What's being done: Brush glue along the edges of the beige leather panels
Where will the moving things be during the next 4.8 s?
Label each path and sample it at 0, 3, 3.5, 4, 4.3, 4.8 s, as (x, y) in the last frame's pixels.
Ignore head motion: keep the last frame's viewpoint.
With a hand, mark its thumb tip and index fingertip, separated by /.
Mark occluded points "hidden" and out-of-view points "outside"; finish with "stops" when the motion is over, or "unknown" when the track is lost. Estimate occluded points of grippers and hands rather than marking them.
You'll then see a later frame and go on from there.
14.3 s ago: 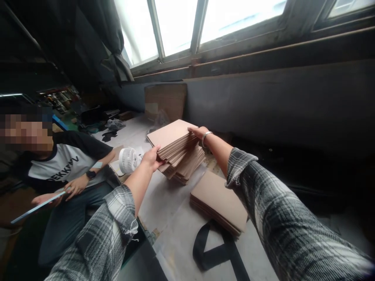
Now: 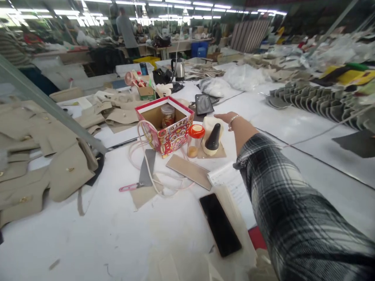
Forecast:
cream glue container on cardboard base: (212, 134) hidden outside outside outside outside
black plastic cone: (213, 137) hidden outside outside outside outside
cream cloth scraps: (187, 254) outside outside hidden hidden hidden

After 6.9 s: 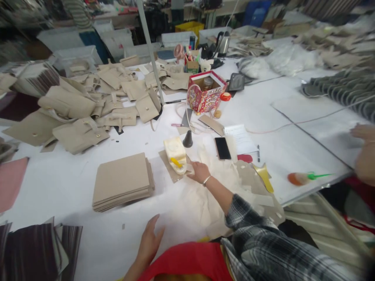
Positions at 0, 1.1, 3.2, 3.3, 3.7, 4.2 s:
yellow glue brush: (176, 163) (176, 163) (185, 181) (189, 182) (178, 195) (187, 197)
grey-backed leather panel: hidden (54, 260) outside outside (136, 233) (140, 220)
right hand: (190, 172)/(192, 163) (200, 184)/(198, 176) (189, 180)/(189, 182) (192, 183)/(191, 182) (183, 196)/(181, 193) (194, 200)/(191, 198)

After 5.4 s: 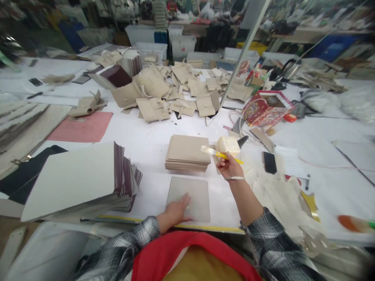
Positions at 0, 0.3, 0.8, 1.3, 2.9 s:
yellow glue brush: (223, 156) (193, 140) (199, 129) (224, 155) (228, 203)
single beige leather panel: hidden (185, 146) (185, 146) (191, 146) (201, 202)
left hand: (191, 216)/(190, 196) (190, 168)/(190, 158) (187, 165)/(188, 157) (190, 162)/(190, 156) (173, 197)/(172, 201)
right hand: (225, 151)/(222, 152) (187, 140)/(188, 141) (195, 129)/(195, 130) (220, 151)/(218, 154) (219, 204)/(223, 201)

